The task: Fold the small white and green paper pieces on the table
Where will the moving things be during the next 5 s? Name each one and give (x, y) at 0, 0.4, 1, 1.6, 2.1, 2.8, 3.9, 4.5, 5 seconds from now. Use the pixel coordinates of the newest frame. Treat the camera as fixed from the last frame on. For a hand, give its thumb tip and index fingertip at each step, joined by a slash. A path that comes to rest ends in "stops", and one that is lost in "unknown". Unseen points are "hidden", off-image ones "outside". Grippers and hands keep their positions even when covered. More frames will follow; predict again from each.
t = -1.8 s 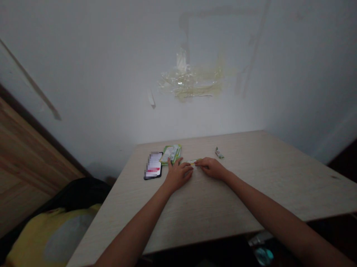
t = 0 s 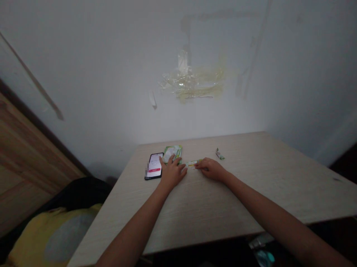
left hand: (186, 169)/(187, 166) (189, 170)/(190, 169) (187, 168)/(187, 168) (187, 169)/(188, 167) (189, 171)/(191, 169) (193, 174)/(195, 171) (194, 173)/(196, 170) (186, 170)/(188, 168) (184, 169)/(186, 167)

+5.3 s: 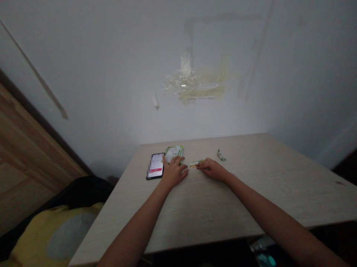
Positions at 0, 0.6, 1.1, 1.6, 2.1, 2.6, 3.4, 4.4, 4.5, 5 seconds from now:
small white and green paper: (194, 165) (193, 163) (193, 164) (196, 169) stops

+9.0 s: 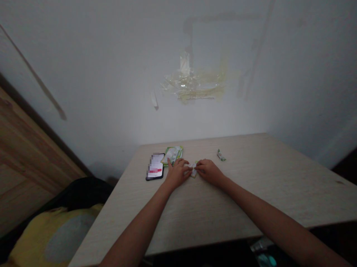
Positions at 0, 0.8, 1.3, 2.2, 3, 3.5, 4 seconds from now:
right hand: (197, 171)/(194, 170) (198, 170)/(194, 169) (198, 173)/(195, 174) (199, 165)/(195, 162) (197, 168)/(194, 168) (198, 169)/(193, 169) (199, 169)/(196, 166)

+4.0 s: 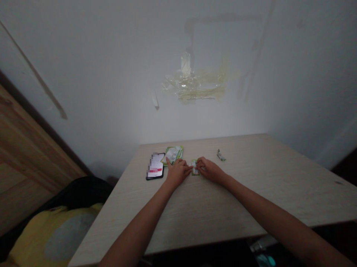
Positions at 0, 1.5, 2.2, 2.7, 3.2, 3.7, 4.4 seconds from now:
right hand: (199, 169)/(196, 166) (198, 177)/(198, 173) (198, 175)/(198, 171) (199, 170)/(200, 167) (199, 168)/(199, 167) (197, 166)/(197, 165) (199, 162)/(199, 161)

